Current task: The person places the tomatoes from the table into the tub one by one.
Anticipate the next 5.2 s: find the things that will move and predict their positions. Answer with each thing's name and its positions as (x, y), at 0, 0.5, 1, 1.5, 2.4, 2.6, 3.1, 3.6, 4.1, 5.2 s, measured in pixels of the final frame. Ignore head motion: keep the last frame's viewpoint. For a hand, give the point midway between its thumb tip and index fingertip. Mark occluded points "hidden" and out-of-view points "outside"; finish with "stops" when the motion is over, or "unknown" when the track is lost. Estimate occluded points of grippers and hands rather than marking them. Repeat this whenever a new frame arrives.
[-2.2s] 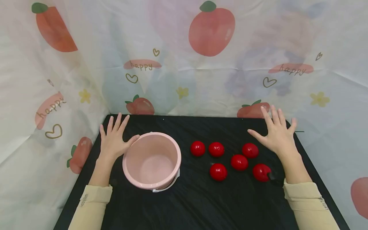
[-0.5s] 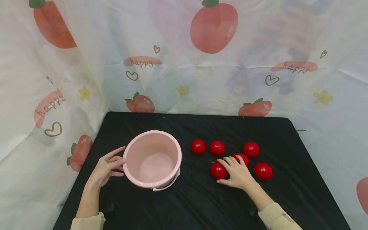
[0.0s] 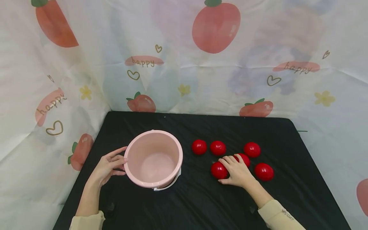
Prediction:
red tomato: (219, 170) (211, 151) (180, 143) (155, 151) (147, 161) (149, 161) (153, 159) stops
right hand: (225, 169) (216, 151) (187, 142) (163, 151) (156, 160) (157, 160) (160, 157) (155, 154) (160, 136) (204, 146)

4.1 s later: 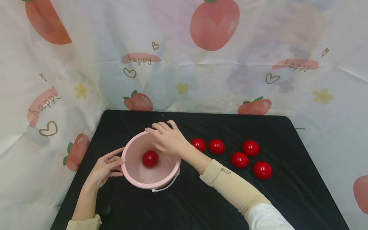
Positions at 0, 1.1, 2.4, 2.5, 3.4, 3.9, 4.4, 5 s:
red tomato: (198, 145) (197, 146) (186, 129) (181, 128) (144, 164) (145, 172) (145, 173) (148, 176)
right hand: (158, 136) (203, 145) (192, 129) (188, 128) (151, 164) (154, 171) stops

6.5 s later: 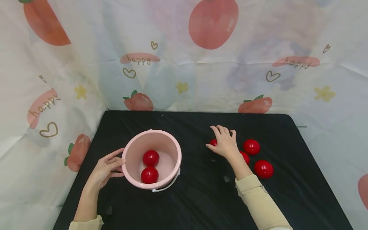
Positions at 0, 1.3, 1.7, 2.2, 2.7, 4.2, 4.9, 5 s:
red tomato: (214, 144) (213, 145) (201, 134) (175, 136) (158, 152) (162, 164) (166, 164) (166, 164)
right hand: (215, 135) (220, 144) (208, 134) (183, 136) (165, 152) (170, 162) (159, 155) (161, 151)

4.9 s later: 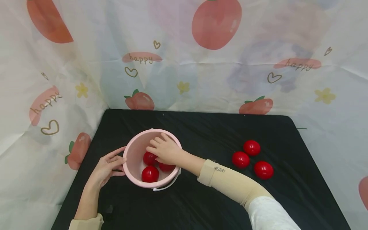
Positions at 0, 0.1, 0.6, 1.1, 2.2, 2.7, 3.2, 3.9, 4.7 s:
red tomato: (263, 170) (263, 170) (263, 170) (263, 170) (263, 170) (263, 168) (247, 147) (190, 135) (148, 154)
right hand: (160, 155) (162, 150) (203, 131) (246, 141) (269, 171) (269, 169) (254, 149) (197, 136) (157, 154)

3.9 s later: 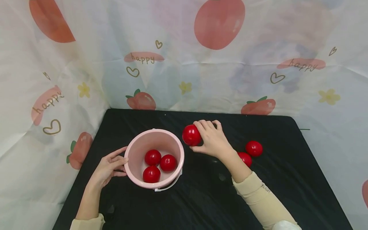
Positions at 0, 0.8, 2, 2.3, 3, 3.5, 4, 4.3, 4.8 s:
red tomato: (191, 135) (149, 154) (144, 163) stops
right hand: (199, 136) (158, 155) (152, 163) (152, 162) (195, 129) (235, 143) (248, 159) stops

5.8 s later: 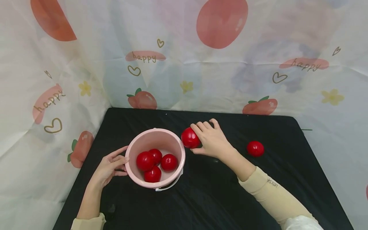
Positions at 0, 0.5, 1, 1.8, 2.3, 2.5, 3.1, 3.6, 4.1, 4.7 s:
red tomato: (191, 138) (167, 150) (159, 162) (161, 169) (161, 169) (161, 169) (166, 171) stops
right hand: (198, 137) (175, 150) (167, 162) (170, 168) (168, 168) (166, 167) (184, 135) (237, 125) (260, 142) (261, 149)

